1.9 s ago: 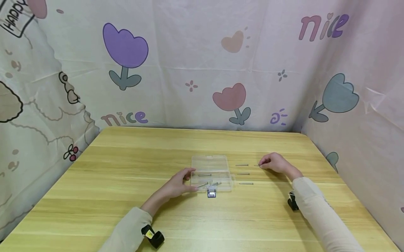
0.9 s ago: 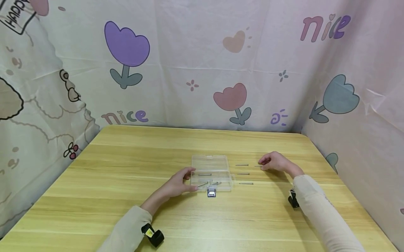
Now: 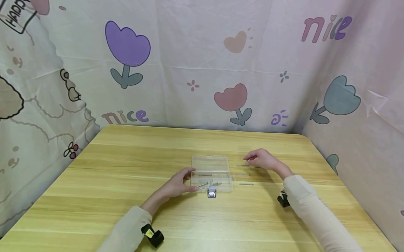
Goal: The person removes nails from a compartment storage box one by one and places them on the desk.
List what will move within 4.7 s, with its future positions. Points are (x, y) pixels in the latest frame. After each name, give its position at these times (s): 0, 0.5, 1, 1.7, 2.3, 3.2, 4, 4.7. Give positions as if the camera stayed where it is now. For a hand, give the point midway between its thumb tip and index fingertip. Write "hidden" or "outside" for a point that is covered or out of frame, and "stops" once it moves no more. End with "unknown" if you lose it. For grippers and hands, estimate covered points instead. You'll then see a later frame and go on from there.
long silver nail: (205, 175) (205, 175) (205, 175) (205, 175) (205, 176) (206, 173) (221, 165) (241, 165)
right hand: (242, 163) (220, 170) (206, 177) (203, 179) (202, 180) (202, 177) (215, 167) (238, 167)

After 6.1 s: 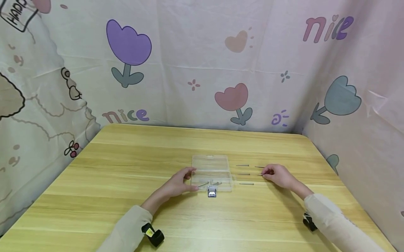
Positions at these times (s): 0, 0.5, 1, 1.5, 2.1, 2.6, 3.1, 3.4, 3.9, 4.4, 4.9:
right hand: (260, 178) (260, 177) (259, 177) (260, 177) (260, 177) (251, 170) (222, 170) (210, 173) (203, 178) stops

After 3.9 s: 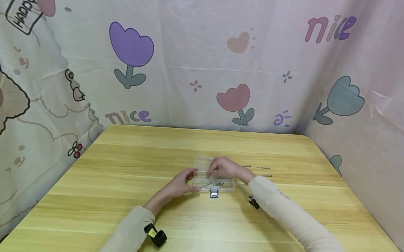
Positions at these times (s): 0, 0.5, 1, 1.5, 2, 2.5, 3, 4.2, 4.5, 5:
long silver nail: hidden hidden hidden (208, 177) (207, 177) (208, 176) (208, 175) (229, 165) (240, 166) (253, 175)
right hand: (205, 179) (204, 180) (204, 179) (203, 179) (202, 179) (202, 179) (202, 179) (223, 168) (234, 170) (249, 177)

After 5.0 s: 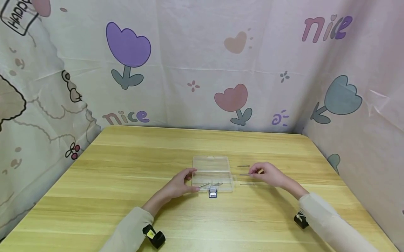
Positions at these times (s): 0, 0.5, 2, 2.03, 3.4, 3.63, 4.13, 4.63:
long silver nail: (251, 174) (265, 182) stops
right hand: (247, 177) (260, 184) (263, 186) (263, 185) (218, 185) (217, 186) stops

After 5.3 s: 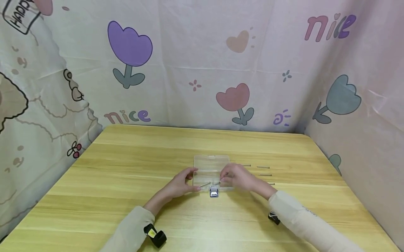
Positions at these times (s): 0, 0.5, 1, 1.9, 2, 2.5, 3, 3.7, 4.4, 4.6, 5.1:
short silver nail: (221, 179) (229, 167) (247, 164) (273, 165) (274, 166) (277, 168) stops
right hand: (218, 183) (227, 169) (244, 165) (271, 167) (272, 168) (273, 170) (273, 170) (275, 168) (250, 165) (239, 171) (221, 184)

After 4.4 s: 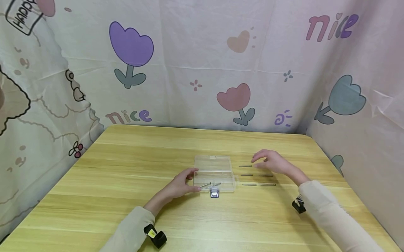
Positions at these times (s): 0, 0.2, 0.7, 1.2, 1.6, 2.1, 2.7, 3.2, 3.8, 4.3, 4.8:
short silver nail: (218, 184) (218, 184) (218, 184) (218, 184) (218, 184) (218, 184) (218, 184) (219, 185) (244, 152) (268, 159) (277, 169)
long silver nail: (245, 166) (245, 166) (245, 166) (245, 166) (245, 166) (245, 166) (245, 166) (245, 165) (225, 156) stops
long silver nail: (249, 185) (249, 185) hidden hidden hidden hidden hidden (245, 172) (241, 172) stops
right hand: (251, 166) (240, 172) (221, 184) (217, 187) (216, 188) (217, 189) (216, 189) (217, 188) (243, 155) (266, 160) (276, 171)

